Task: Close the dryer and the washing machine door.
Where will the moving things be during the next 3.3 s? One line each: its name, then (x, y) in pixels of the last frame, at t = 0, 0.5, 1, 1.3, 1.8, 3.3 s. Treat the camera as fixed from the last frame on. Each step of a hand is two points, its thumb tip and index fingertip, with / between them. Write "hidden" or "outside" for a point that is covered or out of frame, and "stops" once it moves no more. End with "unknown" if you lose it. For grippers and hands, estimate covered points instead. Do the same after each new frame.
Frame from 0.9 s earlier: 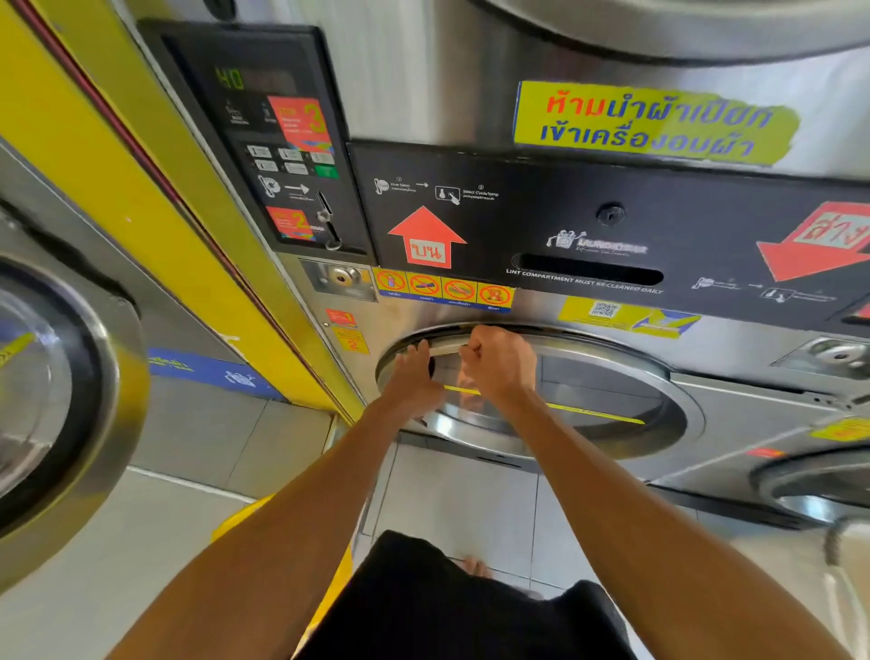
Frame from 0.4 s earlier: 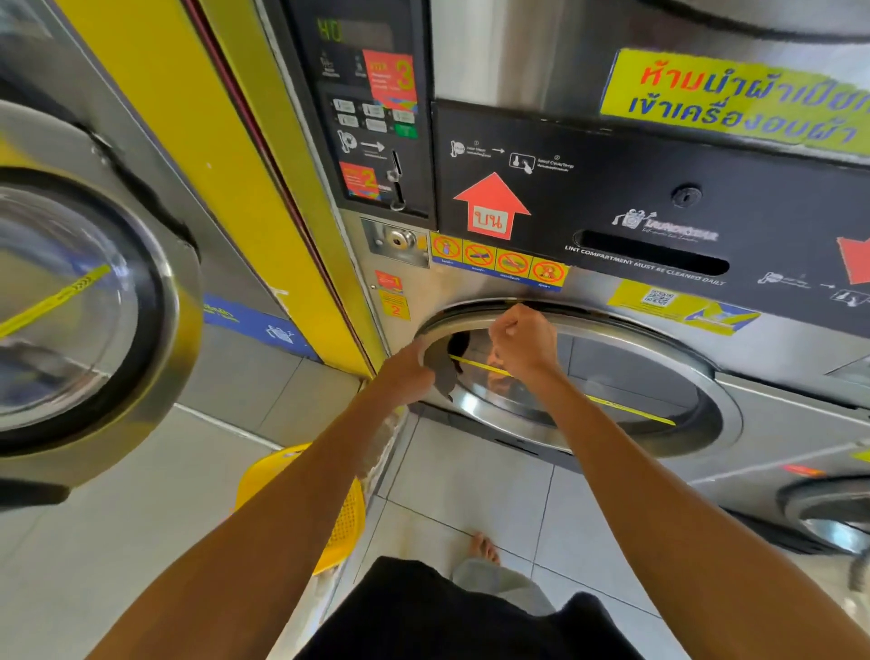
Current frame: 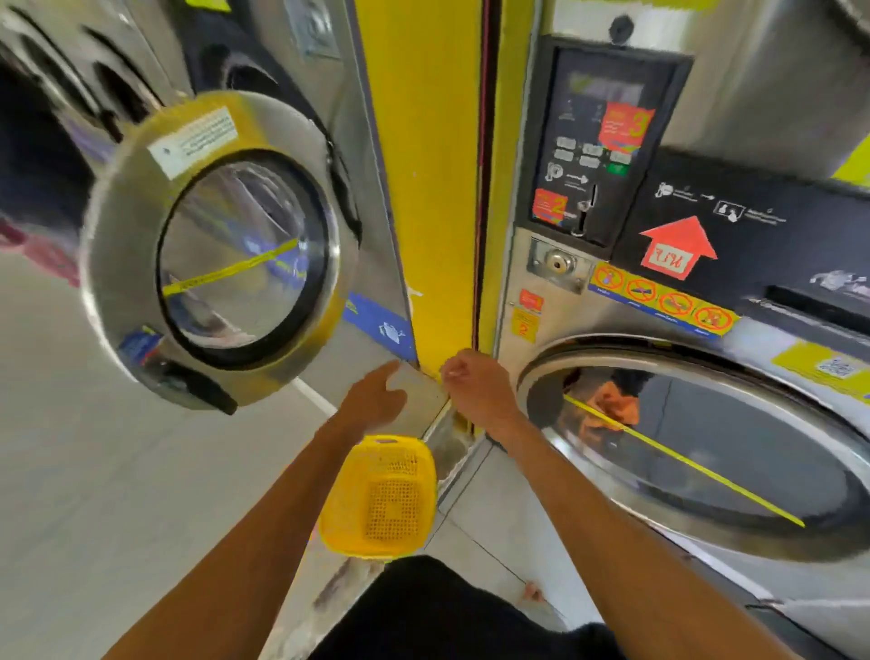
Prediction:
round steel washing machine door with black handle: (228, 259) (228, 259) (271, 245) (277, 246) (272, 227) (348, 192)
left hand: (406, 395)/(398, 365) (136, 451)/(134, 409) (56, 394)/(49, 355) (61, 351)/(69, 309) (16, 270)/(25, 235) (167, 115)/(168, 93)
right hand: (449, 373)/(446, 378) (191, 391)/(186, 385) (31, 277)/(67, 261) (57, 264)/(55, 253) (11, 217)/(31, 221) (167, 69)/(181, 93)

